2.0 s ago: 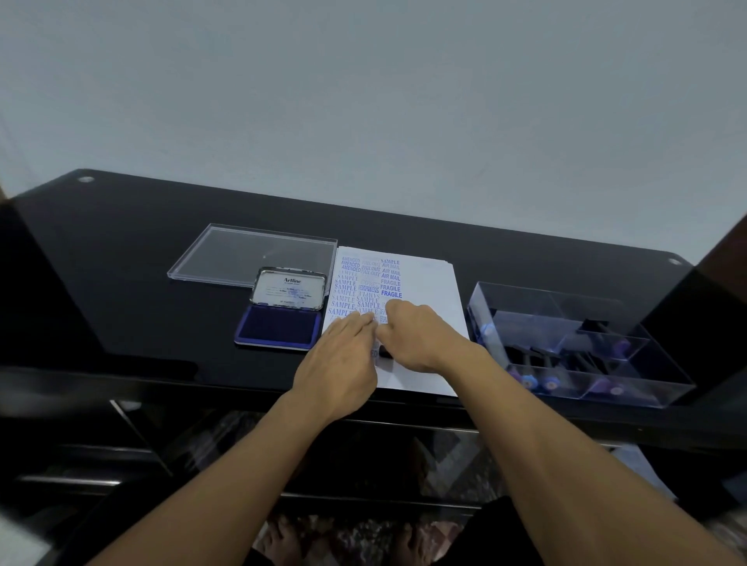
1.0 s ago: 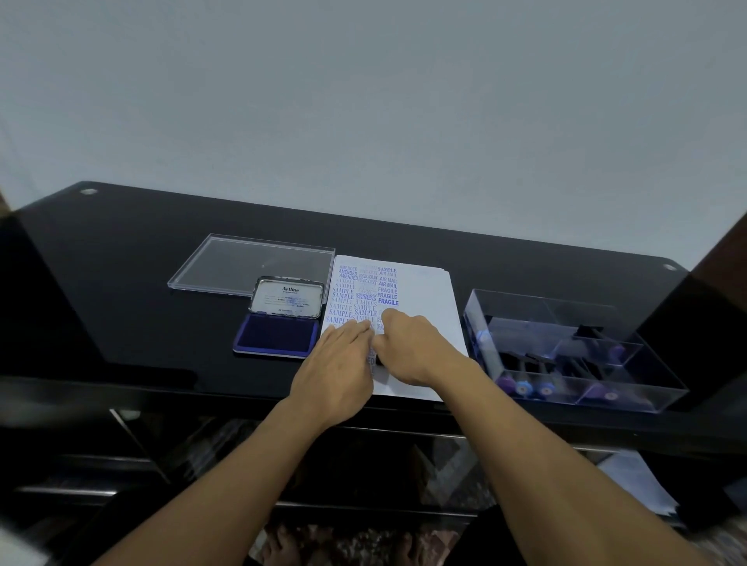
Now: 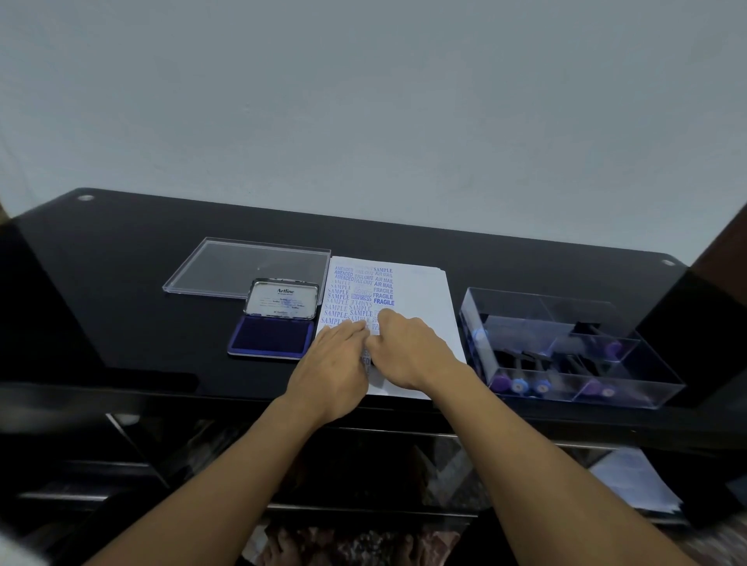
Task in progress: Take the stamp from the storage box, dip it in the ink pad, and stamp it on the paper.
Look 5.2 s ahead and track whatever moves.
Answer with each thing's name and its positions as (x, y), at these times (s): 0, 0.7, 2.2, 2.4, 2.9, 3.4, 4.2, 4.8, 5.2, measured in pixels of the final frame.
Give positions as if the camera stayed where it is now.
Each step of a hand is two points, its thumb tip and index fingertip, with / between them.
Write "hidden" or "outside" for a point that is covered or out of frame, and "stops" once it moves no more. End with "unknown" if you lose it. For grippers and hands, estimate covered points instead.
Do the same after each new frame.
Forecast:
black rubber stamp with blue knob: hidden (436, 303) (506, 337) (508, 339) hidden hidden (508, 337) stops
black rubber stamp with purple knob: (605, 343) (605, 343) (605, 343) (605, 343) (605, 343) (596, 348) (555, 269) (366, 253) (291, 291)
left hand: (352, 360)/(368, 354) (338, 307)/(353, 288) (481, 309)/(479, 287) (480, 309)/(478, 288) (531, 295)/(528, 269) (563, 319)/(548, 307) (478, 273)/(475, 248) (297, 262)/(293, 241) (229, 302)/(233, 285)
right hand: (373, 331)/(385, 340) (441, 278)/(445, 289) (508, 308)/(507, 311) (507, 311)/(505, 325) (582, 293)/(574, 304) (585, 325)/(593, 340) (552, 259)/(559, 259) (359, 236)/(369, 244) (285, 278)/(297, 283)

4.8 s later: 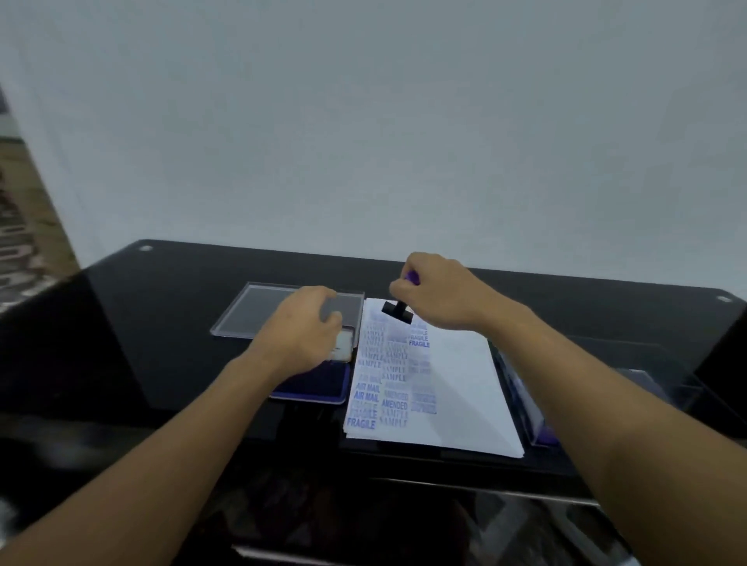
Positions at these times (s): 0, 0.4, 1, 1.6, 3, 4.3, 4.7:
black rubber stamp with purple knob: (403, 299) (325, 336) (283, 348) hidden hidden (378, 332) (424, 366)
left hand: (335, 307)/(331, 287) (271, 346)/(274, 329) (255, 365)/(265, 346) (256, 366)/(265, 346) (255, 366)/(264, 345) (268, 355)/(279, 340) (368, 350)/(377, 327)
right hand: (395, 283)/(405, 289) (324, 323)/(335, 328) (280, 349)/(294, 351) (282, 356)/(291, 351) (284, 360)/(291, 354) (380, 325)/(390, 328) (418, 354)/(430, 360)

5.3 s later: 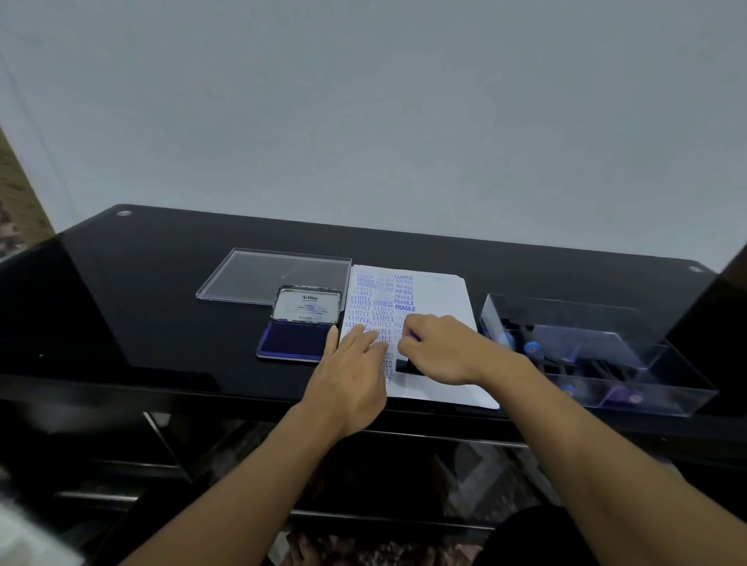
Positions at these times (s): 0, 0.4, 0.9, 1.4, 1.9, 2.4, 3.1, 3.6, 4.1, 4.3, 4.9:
black rubber stamp with purple knob: (410, 355) (409, 358) (404, 362) (403, 364) (403, 364) (402, 363) (408, 355) (408, 355) (411, 346) (417, 316) (417, 306)
left hand: (370, 363)/(383, 340) (371, 368)/(382, 341) (371, 372)/(375, 355) (373, 371)/(374, 354) (372, 371)/(375, 353) (374, 372)/(375, 351) (375, 372)/(373, 354) (374, 372)/(374, 354) (362, 342)/(368, 321) (341, 328)/(352, 309) (318, 324)/(324, 310)
right hand: (403, 337)/(415, 351) (400, 341)/(415, 354) (398, 345)/(412, 355) (398, 343)/(412, 353) (398, 349)/(411, 356) (398, 345)/(412, 352) (396, 354)/(408, 352) (397, 355)/(407, 352) (403, 342)/(412, 342) (411, 309)/(419, 312) (414, 305)/(416, 306)

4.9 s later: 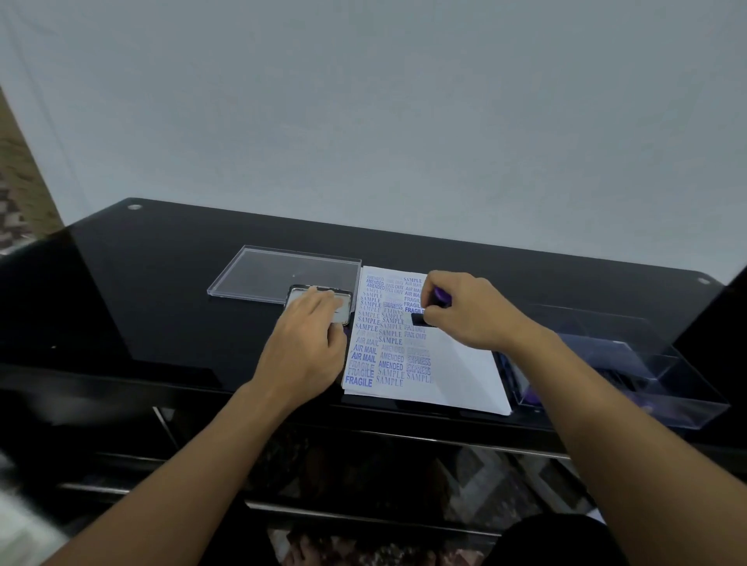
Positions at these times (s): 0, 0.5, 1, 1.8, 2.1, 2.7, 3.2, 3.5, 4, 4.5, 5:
black rubber stamp with purple knob: (431, 309) (346, 308) (322, 321) stops
left hand: (332, 324)/(337, 310) (259, 312)/(265, 291) (255, 331)/(259, 315) (256, 332)/(260, 315) (251, 333)/(259, 317) stops
right hand: (429, 308)/(430, 309) (338, 294)/(345, 306) (317, 311)/(323, 316) (319, 323)/(325, 324) (319, 323)/(325, 324) (317, 323)/(323, 323) (322, 325)/(326, 325) (315, 323)/(323, 323) stops

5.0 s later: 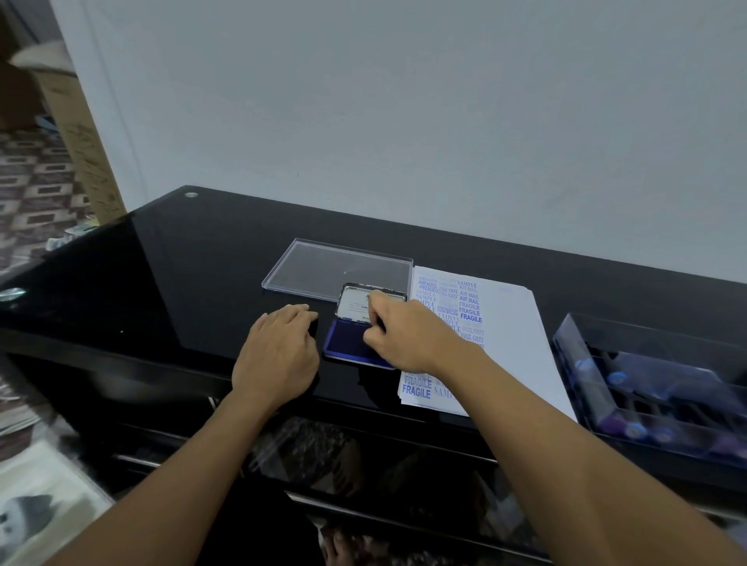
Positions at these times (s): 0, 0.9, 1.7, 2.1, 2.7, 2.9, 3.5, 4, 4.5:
black rubber stamp with purple knob: (381, 327) (480, 321) (497, 383) (493, 385) stops
left hand: (300, 333)/(310, 315) (301, 328)/(311, 310) (442, 361)/(453, 331) (438, 371)/(452, 339) (438, 382)/(443, 360) (436, 384)/(440, 362) stops
right hand: (372, 326)/(380, 326) (474, 315)/(476, 314) (485, 370)/(507, 381) (478, 371)/(504, 383) (475, 377)/(496, 388) (475, 377)/(494, 386) stops

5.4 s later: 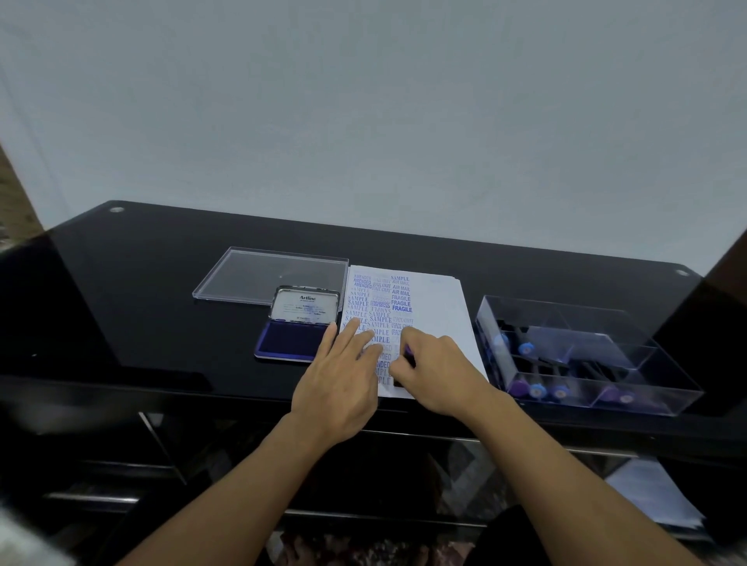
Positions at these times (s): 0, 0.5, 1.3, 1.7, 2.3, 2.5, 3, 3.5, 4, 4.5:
black rubber stamp with purple knob: (409, 362) (410, 367) (408, 365) (408, 366) (424, 340) (430, 329) (434, 326) (389, 311) (299, 312) (284, 318)
left hand: (364, 372)/(370, 354) (366, 373)/(370, 352) (366, 372)/(370, 354) (365, 373)/(370, 356) (355, 328)/(365, 305) (339, 313)/(350, 295) (330, 309)/(342, 294) (274, 302)/(284, 285) (236, 319)/(244, 301) (239, 329)/(248, 310)
right hand: (397, 357)/(415, 363) (398, 362)/(414, 367) (398, 360)/(414, 364) (397, 362)/(414, 365) (418, 327)/(430, 337) (424, 315)/(436, 327) (426, 314)/(433, 319) (384, 303)/(390, 301) (295, 311)/(296, 309) (272, 325)/(274, 322)

